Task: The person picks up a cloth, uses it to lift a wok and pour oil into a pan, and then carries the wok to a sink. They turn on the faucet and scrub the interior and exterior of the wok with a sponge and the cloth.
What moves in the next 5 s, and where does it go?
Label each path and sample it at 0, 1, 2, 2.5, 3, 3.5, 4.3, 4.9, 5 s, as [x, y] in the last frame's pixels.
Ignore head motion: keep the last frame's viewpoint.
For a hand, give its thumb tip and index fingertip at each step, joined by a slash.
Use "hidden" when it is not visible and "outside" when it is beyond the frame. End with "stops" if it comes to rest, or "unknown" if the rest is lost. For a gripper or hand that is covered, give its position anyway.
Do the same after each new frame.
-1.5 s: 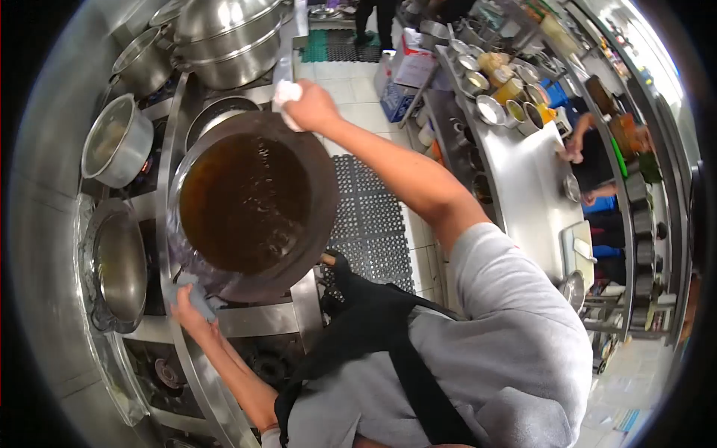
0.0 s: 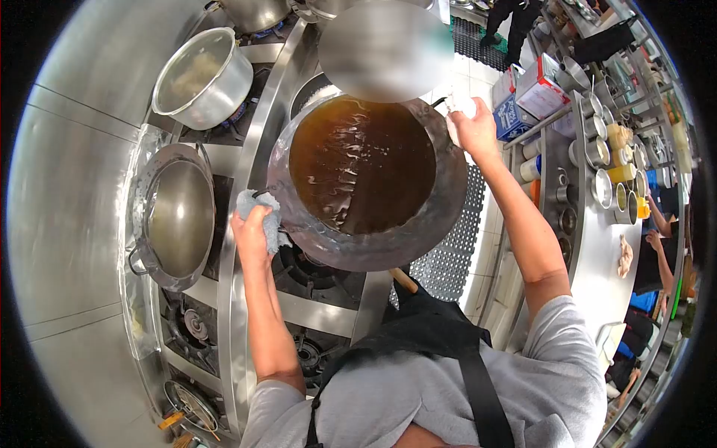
grey cloth: [260, 215] [259, 217] [258, 218] [255, 216] [254, 216] [252, 214] [241, 211] [235, 208] [234, 207]
left hand: [264, 208]/[265, 200] [262, 209]/[263, 203] [262, 208]/[262, 205] [259, 206]/[260, 203] [259, 203]/[259, 200] [256, 200]/[257, 197] [244, 196]/[247, 194] [231, 184]/[239, 187] [231, 183]/[238, 185]
right hand: [455, 112]/[467, 102] [458, 113]/[469, 103] [459, 115]/[474, 102] [459, 116]/[472, 101] [460, 114]/[471, 104] [458, 113]/[472, 100] [449, 104]/[474, 98] [449, 96]/[465, 99] [448, 95]/[465, 99]

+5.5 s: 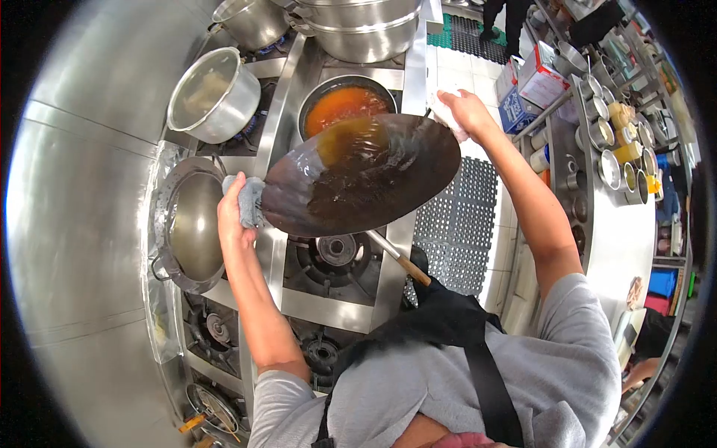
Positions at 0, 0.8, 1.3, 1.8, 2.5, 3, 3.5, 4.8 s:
large dark two-handled wok: [361, 175] [370, 161] [354, 294] [355, 405] outside outside outside outside
grey cloth: [245, 199] [284, 228] [322, 374] outside outside outside outside outside
white cloth: [446, 113] [452, 58] [367, 140] [321, 360] outside outside outside outside
left hand: [239, 174]/[249, 178] [295, 226]/[276, 218] [328, 372]/[305, 367] outside outside outside outside outside
right hand: [442, 93]/[454, 98] [442, 63]/[441, 56] [351, 154]/[341, 133] [280, 341]/[264, 329] outside outside outside outside

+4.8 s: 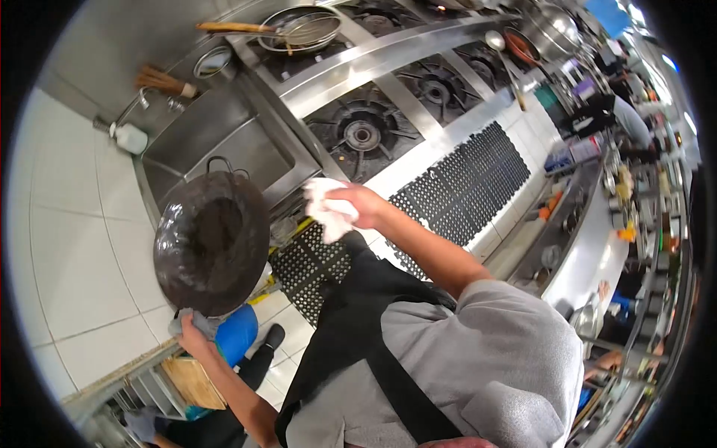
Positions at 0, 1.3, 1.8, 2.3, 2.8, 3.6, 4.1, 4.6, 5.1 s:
large dark two-handled wok: [212, 243] [214, 242] [212, 241] [197, 201] [202, 171] [211, 168] [218, 164] [214, 159] [199, 161]
grey cloth: [195, 324] [197, 326] [192, 322] [165, 263] [179, 214] [172, 170] [175, 164] [198, 155] [191, 181]
white cloth: [329, 207] [574, 275] [574, 275] [574, 275] [574, 275] [574, 275] [574, 275] hidden hidden
left hand: [187, 313]/[183, 312] [187, 314]/[184, 314] [184, 314]/[181, 314] [163, 253]/[159, 256] [178, 207]/[175, 207] [171, 161]/[168, 169] [177, 154]/[169, 158] [195, 150]/[191, 153] [188, 178]/[187, 176]
right hand: [327, 195]/[313, 187] [505, 268]/[501, 273] [449, 211]/[448, 212] [434, 209]/[434, 211] [437, 202]/[438, 204] [422, 251]/[421, 255] [424, 257]/[425, 259] [280, 135]/[289, 125] [174, 119]/[182, 115]

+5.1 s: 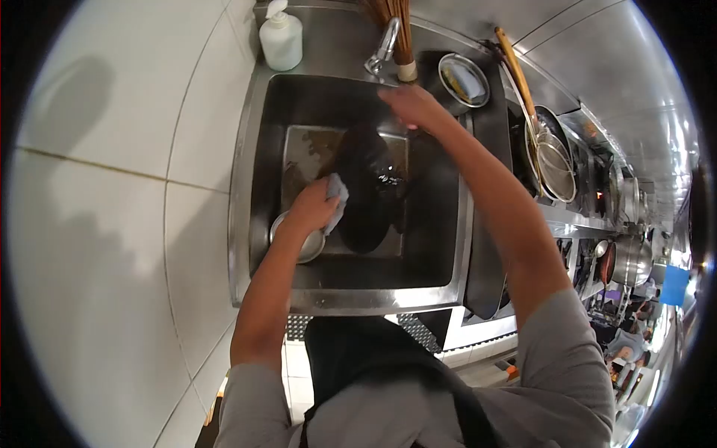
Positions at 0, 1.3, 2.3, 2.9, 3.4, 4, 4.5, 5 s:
large dark two-handled wok: [365, 188] [350, 172] [350, 175] [346, 177] [343, 177] [340, 178] [349, 174] [349, 172]
grey cloth: [335, 202] [306, 178] [304, 184] stops
blue-grey scouring sponge: [467, 81] [460, 70] [483, 42] [377, 122] [357, 139] [294, 249] [433, 121] [464, 78]
left hand: [336, 197]/[330, 185] [307, 181]/[300, 168] [306, 186]/[295, 170] [299, 190]/[293, 174] [296, 186]/[291, 171] [300, 185]/[293, 171] stops
right hand: [383, 105]/[391, 107] [462, 76]/[464, 52] [485, 54]/[481, 29] [371, 103]/[367, 107] [354, 122]/[349, 124] [300, 264]/[302, 250] [432, 138]/[433, 117] [471, 85]/[458, 68]

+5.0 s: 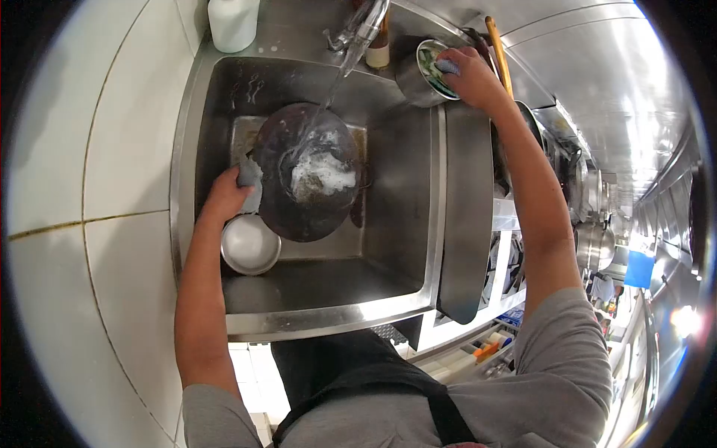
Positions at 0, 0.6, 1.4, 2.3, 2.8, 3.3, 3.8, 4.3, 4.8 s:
large dark two-handled wok: [306, 171] [297, 175] [292, 180] [294, 174] [293, 173] [292, 170] [294, 169] stops
blue-grey scouring sponge: [447, 67] [247, 253] [295, 216] [273, 142] [338, 128] [336, 186] [284, 173] [302, 182] [304, 220]
left hand: [251, 187]/[248, 170] [250, 184]/[242, 169] [252, 190]/[242, 178] [258, 190]/[248, 178] [257, 191]/[250, 178] [261, 191]/[252, 181] stops
right hand: [454, 76]/[440, 55] [256, 268]/[246, 251] [288, 209]/[292, 203] [273, 163]/[274, 158] [324, 141]/[331, 129] [335, 195]/[333, 178] [274, 193]/[273, 173] [296, 189]/[301, 175] [298, 218]/[302, 216]

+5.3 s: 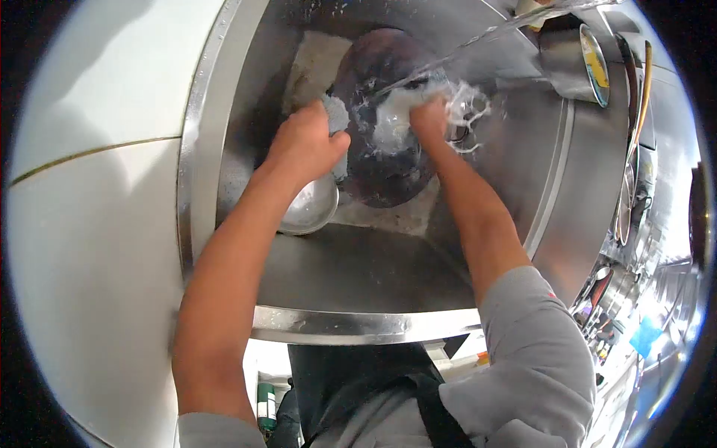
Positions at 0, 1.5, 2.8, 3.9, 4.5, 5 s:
large dark two-handled wok: [390, 118] [400, 119] [392, 133] [398, 117] [395, 117] [403, 123]
grey cloth: [335, 123] [341, 139] [334, 147] [339, 142] [341, 144] [341, 155]
blue-grey scouring sponge: [431, 99] [360, 51] [314, 233] [406, 58] [351, 60] [341, 108]
left hand: [336, 132]/[320, 118] [347, 148]/[326, 135] [337, 148]/[323, 133] [344, 147]/[322, 134] [343, 152]/[320, 140] [340, 162]/[324, 147]
right hand: [416, 109]/[431, 95] [366, 65]/[367, 43] [327, 250]/[317, 220] [416, 74]/[433, 70] [349, 77]/[349, 57] [343, 126]/[346, 117]

